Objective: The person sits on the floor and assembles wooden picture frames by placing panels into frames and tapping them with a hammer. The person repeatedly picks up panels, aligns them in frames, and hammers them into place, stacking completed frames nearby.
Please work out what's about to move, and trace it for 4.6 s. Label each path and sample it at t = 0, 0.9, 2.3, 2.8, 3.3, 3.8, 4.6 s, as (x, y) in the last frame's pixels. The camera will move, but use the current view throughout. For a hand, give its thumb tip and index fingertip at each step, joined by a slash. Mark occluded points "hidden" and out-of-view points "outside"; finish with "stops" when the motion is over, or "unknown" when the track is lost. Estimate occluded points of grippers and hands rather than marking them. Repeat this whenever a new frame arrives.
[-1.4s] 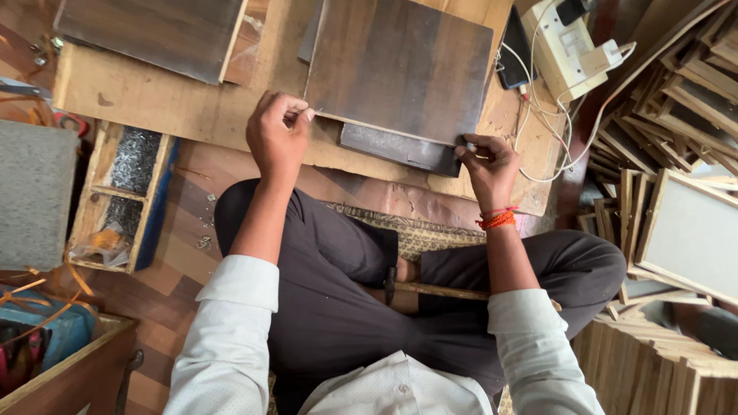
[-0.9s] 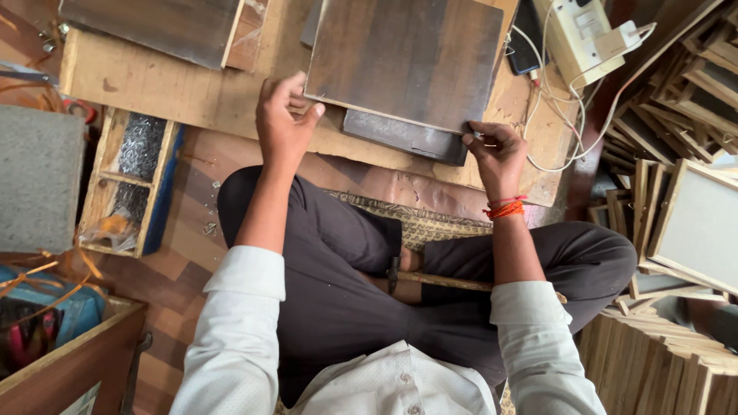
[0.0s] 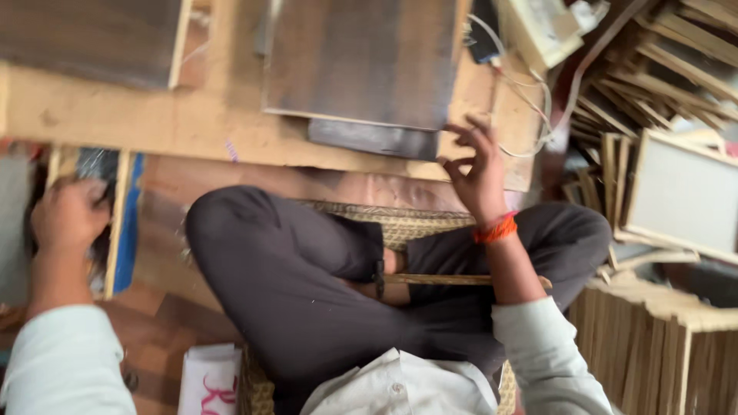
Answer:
wooden-handled hammer: (444, 279) (475, 204) (477, 178) (452, 177) (445, 181) (455, 169) (409, 160)
dark wood-grain panel on frame: (363, 52) (363, 52) (361, 67) (360, 66) (364, 63) (399, 59) (410, 51)
left hand: (111, 192)/(105, 182) (258, 113)/(254, 107) (405, 124)/(419, 107) (402, 125)/(422, 102) (384, 128)/(395, 104) (321, 124)/(316, 110) (117, 186)/(110, 176)
right hand: (442, 165)/(448, 132) (481, 264)/(493, 228) (479, 230)/(497, 204) (468, 237)/(480, 210) (455, 238)/(466, 203) (455, 226)/(473, 190) (420, 223)/(428, 182)

